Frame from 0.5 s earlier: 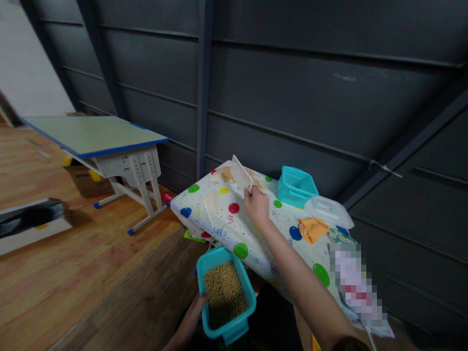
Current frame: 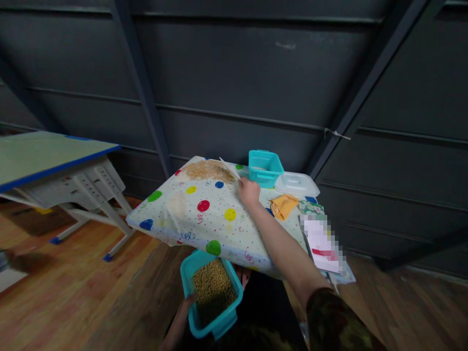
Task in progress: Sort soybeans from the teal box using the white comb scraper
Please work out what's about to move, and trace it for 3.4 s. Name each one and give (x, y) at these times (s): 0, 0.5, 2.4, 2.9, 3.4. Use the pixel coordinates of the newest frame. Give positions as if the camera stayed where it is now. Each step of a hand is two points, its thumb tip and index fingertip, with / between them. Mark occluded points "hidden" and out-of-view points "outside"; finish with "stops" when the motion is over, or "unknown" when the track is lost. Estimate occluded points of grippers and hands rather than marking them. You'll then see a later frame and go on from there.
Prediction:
white comb scraper: (230, 170) (233, 171) (220, 177) stops

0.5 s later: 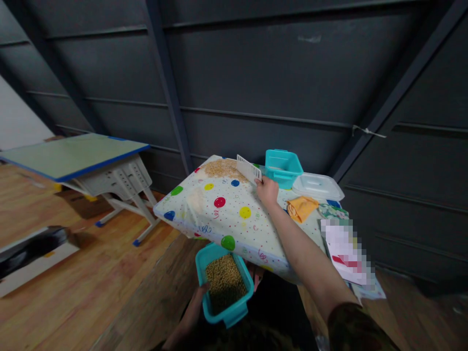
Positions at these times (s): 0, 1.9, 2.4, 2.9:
white comb scraper: (249, 170) (236, 176) stops
right hand: (258, 180)/(257, 183) (249, 181)/(251, 186) stops

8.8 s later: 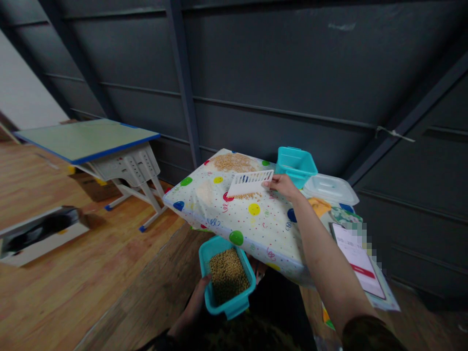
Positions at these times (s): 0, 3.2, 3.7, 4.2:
white comb scraper: (250, 183) (253, 185) (252, 188) (253, 192)
right hand: (258, 184)/(262, 183) (265, 186)/(265, 184) (263, 190)/(267, 192) (268, 194)/(268, 196)

